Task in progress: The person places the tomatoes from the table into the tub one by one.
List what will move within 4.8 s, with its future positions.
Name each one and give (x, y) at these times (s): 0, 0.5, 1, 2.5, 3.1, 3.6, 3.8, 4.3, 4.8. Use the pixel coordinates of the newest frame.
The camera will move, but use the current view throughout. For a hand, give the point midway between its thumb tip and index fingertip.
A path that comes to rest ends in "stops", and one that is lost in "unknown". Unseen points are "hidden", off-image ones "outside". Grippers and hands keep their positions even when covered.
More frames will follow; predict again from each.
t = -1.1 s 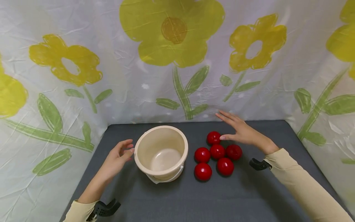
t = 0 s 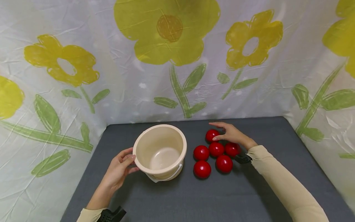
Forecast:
red tomato: (212, 136) (212, 136) (212, 136) (193, 120) (176, 125) (160, 132) (155, 134) (149, 143) (149, 152)
right hand: (207, 131) (206, 134) (206, 134) (190, 118) (174, 122) (157, 127) (152, 129) (147, 138) (147, 147)

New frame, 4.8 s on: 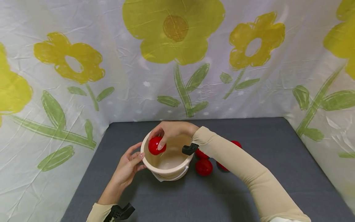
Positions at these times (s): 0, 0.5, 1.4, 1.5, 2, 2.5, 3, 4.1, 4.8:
red tomato: (157, 146) (159, 149) (161, 152) (161, 152) (161, 151) (170, 158) stops
right hand: (150, 144) (152, 148) (154, 152) (155, 152) (155, 152) (156, 152) (157, 152) (165, 125) (198, 123)

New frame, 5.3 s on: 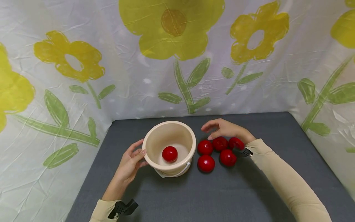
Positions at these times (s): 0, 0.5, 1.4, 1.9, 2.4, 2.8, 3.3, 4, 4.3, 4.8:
red tomato: (205, 147) (205, 148) (204, 146) (205, 129) (197, 118) (182, 120) (166, 129) (162, 141) (161, 148) (181, 158)
right hand: (202, 134) (199, 143) (198, 146) (199, 128) (192, 115) (176, 118) (159, 128) (153, 142) (154, 148) (154, 150)

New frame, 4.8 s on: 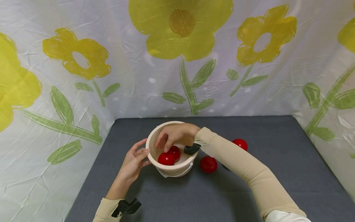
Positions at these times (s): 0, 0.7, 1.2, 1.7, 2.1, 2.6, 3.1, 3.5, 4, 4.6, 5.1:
red tomato: (223, 147) (223, 147) (223, 147) (223, 147) (223, 147) (222, 146) (223, 146) (221, 135) (214, 121) (200, 120) (186, 122)
right hand: (158, 149) (158, 140) (176, 128) (203, 130) (215, 139) (216, 145) (215, 144) (213, 134) (207, 121) (193, 119) (179, 121)

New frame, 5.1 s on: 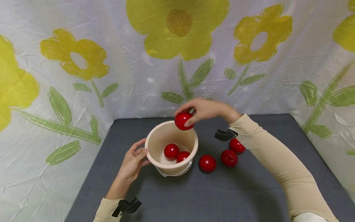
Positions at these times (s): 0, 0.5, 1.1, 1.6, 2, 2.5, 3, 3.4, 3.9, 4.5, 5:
red tomato: (184, 121) (172, 128) (164, 136) (163, 140) (163, 144) (162, 149) (168, 159) stops
right hand: (177, 120) (165, 127) (157, 136) (155, 140) (155, 144) (154, 149) (154, 149) (154, 147) (170, 127) (199, 133) (203, 153)

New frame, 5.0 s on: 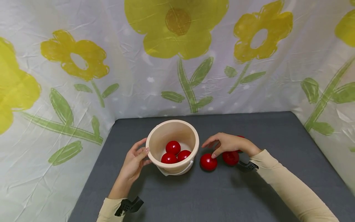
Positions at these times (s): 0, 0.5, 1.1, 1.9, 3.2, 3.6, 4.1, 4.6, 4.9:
red tomato: (209, 162) (208, 162) (212, 156) (214, 130) (175, 129) (169, 136) (167, 144) (170, 147) (170, 148)
right hand: (204, 152) (204, 160) (207, 154) (211, 128) (170, 126) (163, 133) (161, 143) (164, 146) (164, 147)

